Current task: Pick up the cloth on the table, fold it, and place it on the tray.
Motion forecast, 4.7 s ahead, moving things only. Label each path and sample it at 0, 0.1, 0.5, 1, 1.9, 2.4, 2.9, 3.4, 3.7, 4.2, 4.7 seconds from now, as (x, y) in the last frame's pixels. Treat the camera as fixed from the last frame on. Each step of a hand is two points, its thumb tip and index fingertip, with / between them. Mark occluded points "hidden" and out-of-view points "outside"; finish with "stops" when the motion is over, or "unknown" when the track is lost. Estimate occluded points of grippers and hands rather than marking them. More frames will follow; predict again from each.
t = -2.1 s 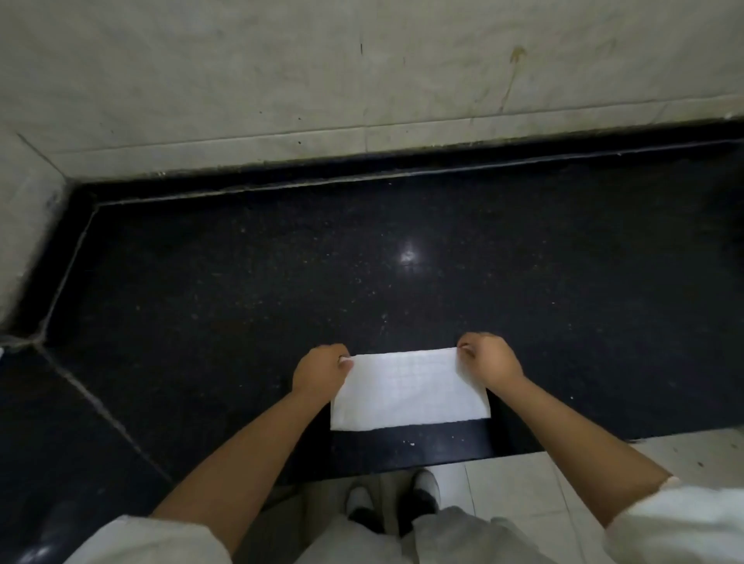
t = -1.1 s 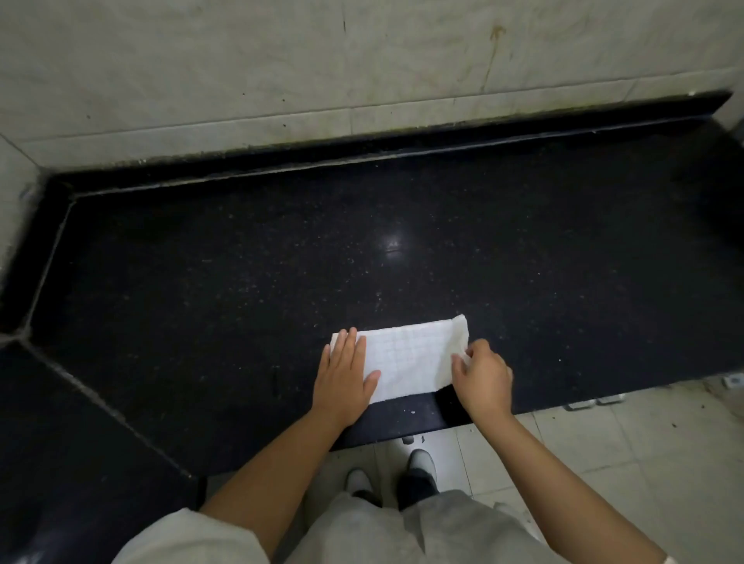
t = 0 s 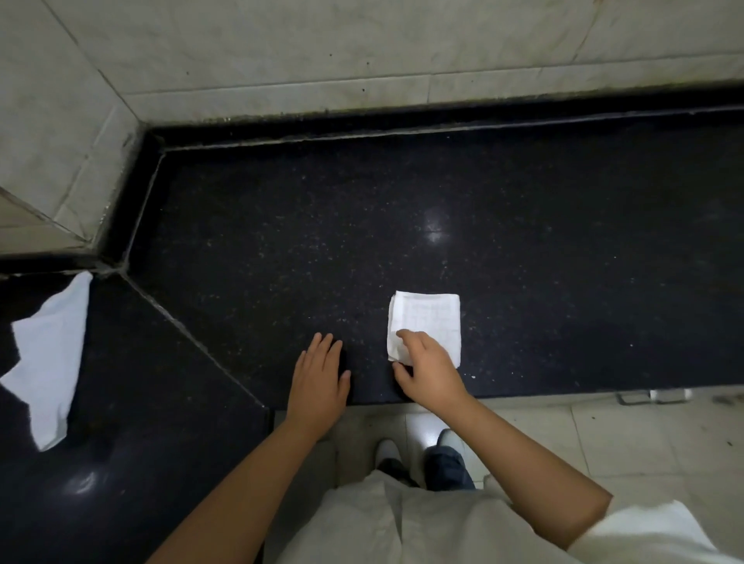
white cloth: (425, 327) (423, 326) (425, 324) (525, 341) outside outside outside outside outside hidden hidden
left hand: (344, 367)/(336, 340) (362, 375)/(359, 361) (426, 359)/(422, 322) (508, 355)/(484, 361) outside outside outside outside outside unknown
right hand: (400, 358)/(400, 331) (434, 374)/(425, 346) (468, 379)/(463, 371) (525, 384)/(529, 354) outside outside outside outside outside outside outside

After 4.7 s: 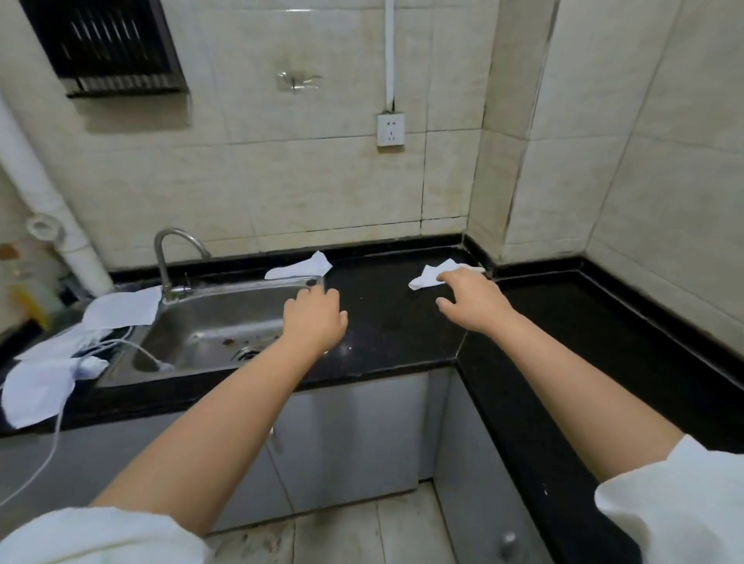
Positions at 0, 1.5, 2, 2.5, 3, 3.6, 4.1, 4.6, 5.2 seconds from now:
white cloth: (436, 273) (487, 329) (669, 378) (616, 525) (603, 553) (653, 533) (641, 520) (638, 528) (619, 473)
left hand: (342, 309)/(328, 301) (456, 295)/(450, 300) (606, 276)/(613, 284) (565, 422)/(564, 430) (611, 436)/(607, 441) (638, 411)/(636, 414) (570, 433)/(572, 427) (609, 435)/(630, 420) (585, 412)/(606, 398)
right hand: (438, 298)/(439, 277) (493, 284)/(491, 287) outside/(728, 341) outside/(662, 560) outside outside (669, 549)/(686, 555) (691, 562)/outside (638, 422)/(638, 432)

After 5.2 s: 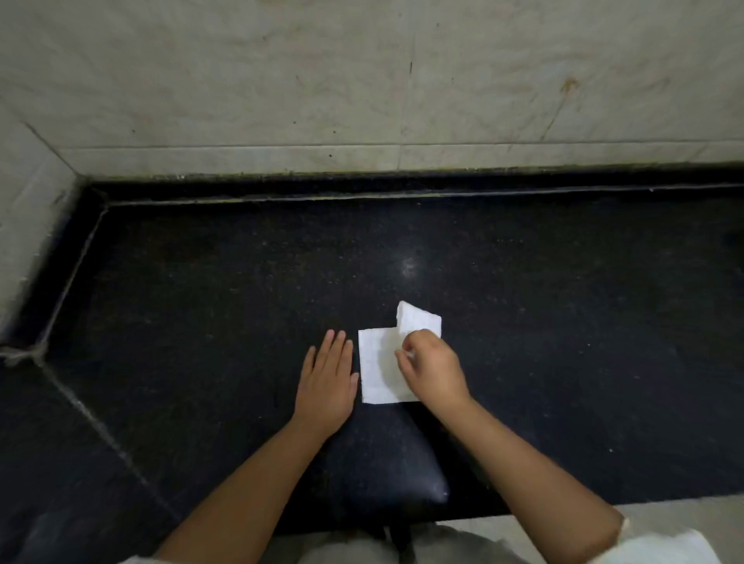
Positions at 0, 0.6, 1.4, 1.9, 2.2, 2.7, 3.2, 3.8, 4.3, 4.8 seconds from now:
white cloth: (393, 355) (392, 356) (389, 359) (592, 441) outside outside outside outside outside hidden
left hand: (353, 372)/(341, 334) (305, 405)/(301, 384) (406, 434)/(391, 424) (578, 415)/(565, 403) outside outside outside outside outside outside
right hand: (402, 345)/(407, 349) (378, 389)/(374, 392) (431, 411)/(425, 407) (645, 446)/(633, 453) outside outside outside outside outside outside

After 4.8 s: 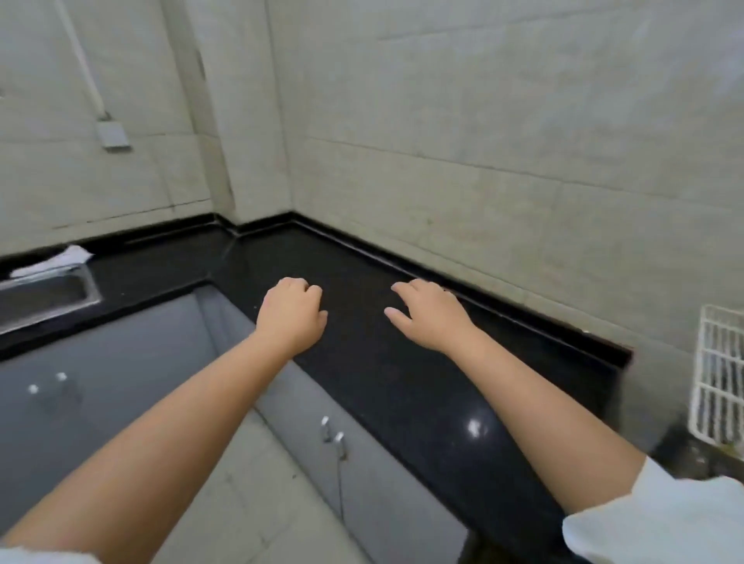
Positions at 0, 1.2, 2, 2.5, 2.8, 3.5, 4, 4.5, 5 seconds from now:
white cloth: (55, 262) (55, 262) (51, 256) (46, 247) (99, 241) (262, 234) (300, 288) (300, 287) (312, 237)
left hand: (323, 307)/(310, 299) outside (34, 263)/(31, 266) (36, 256)/(23, 252) (75, 247)/(81, 250) (256, 230)/(260, 235) (278, 280)/(282, 287) (280, 272)/(283, 278) (308, 217)/(311, 222)
right hand: (387, 306)/(393, 282) (39, 230)/(49, 233) (72, 256)/(77, 256) (66, 239)/(68, 244) (100, 224)/(101, 227) (289, 233)/(292, 238) (299, 298)/(304, 308) (303, 302)/(305, 308) (352, 228)/(355, 232)

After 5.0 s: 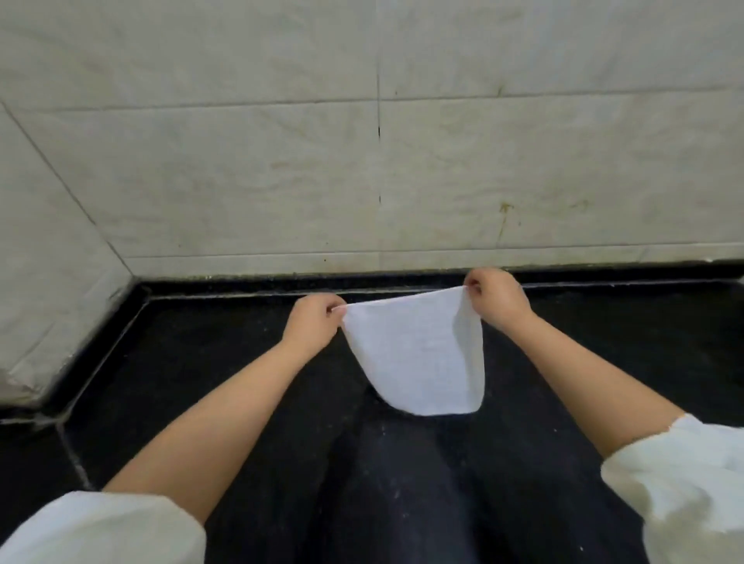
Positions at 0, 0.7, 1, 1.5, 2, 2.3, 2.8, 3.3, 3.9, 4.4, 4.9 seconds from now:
white cloth: (421, 351) (393, 465) (389, 448) (388, 444) (387, 440) (378, 352) (385, 437) (374, 434) (341, 434) (335, 441) (350, 444)
left hand: (341, 306)/(344, 311) (326, 488)/(327, 488) (325, 427)/(324, 432) (323, 420)/(324, 424) (332, 415)/(329, 418) (322, 370)/(320, 375) (340, 473)/(333, 464) (347, 451)/(332, 415) (260, 482)/(254, 455) (301, 486)/(312, 483) (339, 524)/(343, 500)
right hand: (476, 285)/(467, 286) (480, 482)/(474, 485) (448, 411)/(446, 420) (456, 411)/(448, 416) (447, 409)/(439, 411) (471, 375)/(460, 366) (458, 462)/(473, 450) (432, 440)/(434, 447) (333, 471)/(333, 476) (373, 496)/(363, 485) (392, 461)/(382, 458)

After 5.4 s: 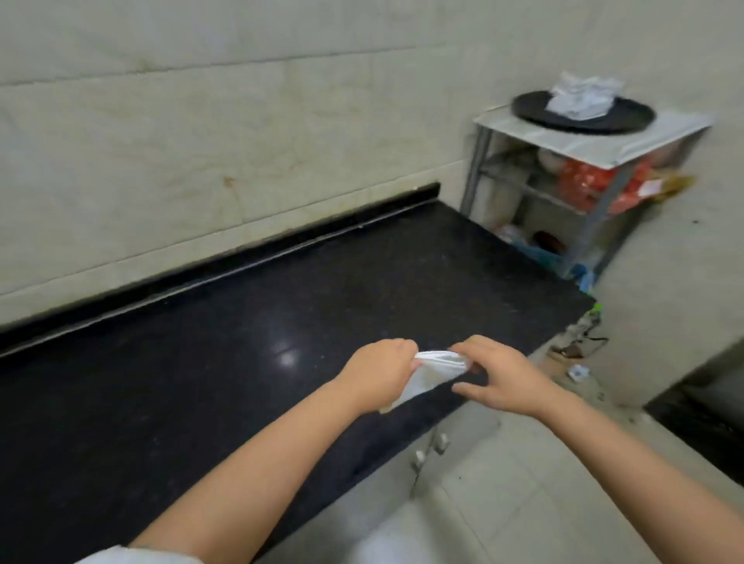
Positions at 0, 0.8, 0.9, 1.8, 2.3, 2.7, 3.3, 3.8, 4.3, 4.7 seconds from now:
white cloth: (428, 373) (676, 127) (676, 103) (643, 52) (682, 48) hidden hidden hidden hidden hidden
left hand: (421, 357)/(407, 356) (655, 108)/(647, 106) (655, 82)/(645, 82) (598, 87)/(587, 75) (573, 123)/(548, 117) outside unknown
right hand: (451, 381)/(444, 357) (701, 107)/(692, 112) (696, 83)/(686, 89) (616, 87)/(612, 95) (603, 86)/(578, 82) outside unknown

